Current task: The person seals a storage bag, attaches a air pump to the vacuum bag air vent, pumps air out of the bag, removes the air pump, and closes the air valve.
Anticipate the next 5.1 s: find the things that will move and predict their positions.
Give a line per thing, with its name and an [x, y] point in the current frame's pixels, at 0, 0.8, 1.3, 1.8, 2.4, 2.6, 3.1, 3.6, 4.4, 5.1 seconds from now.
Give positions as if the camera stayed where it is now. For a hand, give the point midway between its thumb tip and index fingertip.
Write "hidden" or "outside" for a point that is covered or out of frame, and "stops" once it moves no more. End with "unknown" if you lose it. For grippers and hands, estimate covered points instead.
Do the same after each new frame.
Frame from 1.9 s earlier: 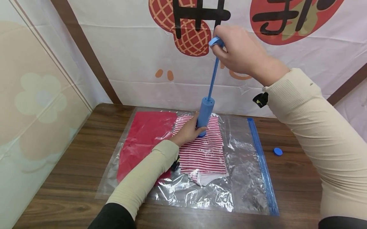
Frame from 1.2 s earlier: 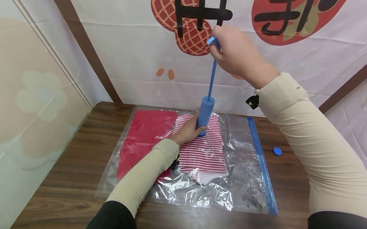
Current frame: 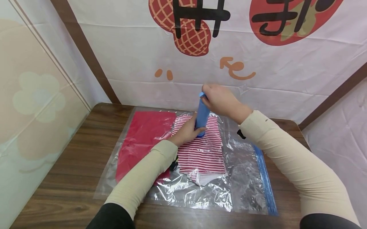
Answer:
right hand: [198, 97] [197, 97] [200, 87] [203, 68] [207, 43] [207, 44] [205, 45] [205, 46] [199, 90] [197, 98]

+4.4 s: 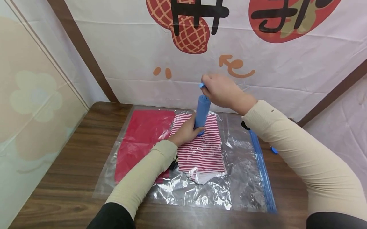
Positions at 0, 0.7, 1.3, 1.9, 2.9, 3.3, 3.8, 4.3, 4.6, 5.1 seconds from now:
right hand: [198, 89] [196, 96] [197, 91] [202, 66] [204, 42] [200, 49] [200, 78] [197, 95] stops

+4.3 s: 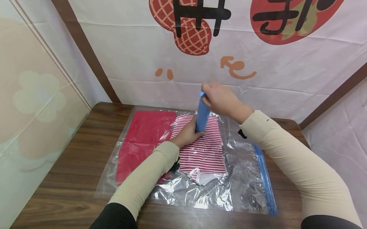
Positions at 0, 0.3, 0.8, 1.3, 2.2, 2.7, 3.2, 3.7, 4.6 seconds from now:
right hand: [199, 96] [198, 97] [199, 97] [201, 86] [207, 44] [207, 44] [205, 60] [202, 84] [200, 96]

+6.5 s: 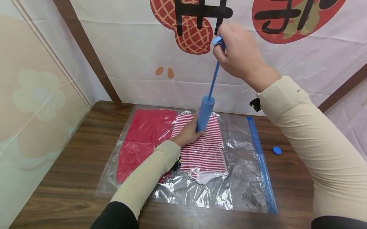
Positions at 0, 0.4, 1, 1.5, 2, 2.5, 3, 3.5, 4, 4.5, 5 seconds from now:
right hand: [210, 41] [208, 45] [205, 75] [202, 94] [201, 97] [202, 93] [206, 70] [209, 50] [209, 43] [207, 54] [205, 77]

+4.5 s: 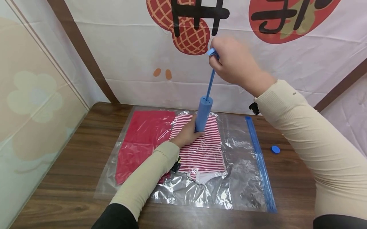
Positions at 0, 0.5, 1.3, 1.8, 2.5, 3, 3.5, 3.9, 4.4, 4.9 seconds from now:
right hand: [205, 55] [203, 78] [198, 97] [198, 97] [200, 90] [203, 70] [209, 47] [209, 45] [207, 45] [205, 48]

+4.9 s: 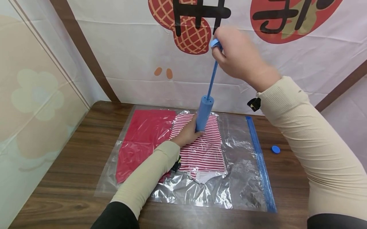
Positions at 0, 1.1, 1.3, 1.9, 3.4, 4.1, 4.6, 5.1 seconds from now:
right hand: [206, 47] [199, 96] [199, 97] [201, 92] [211, 45] [206, 72] [203, 89] [200, 96]

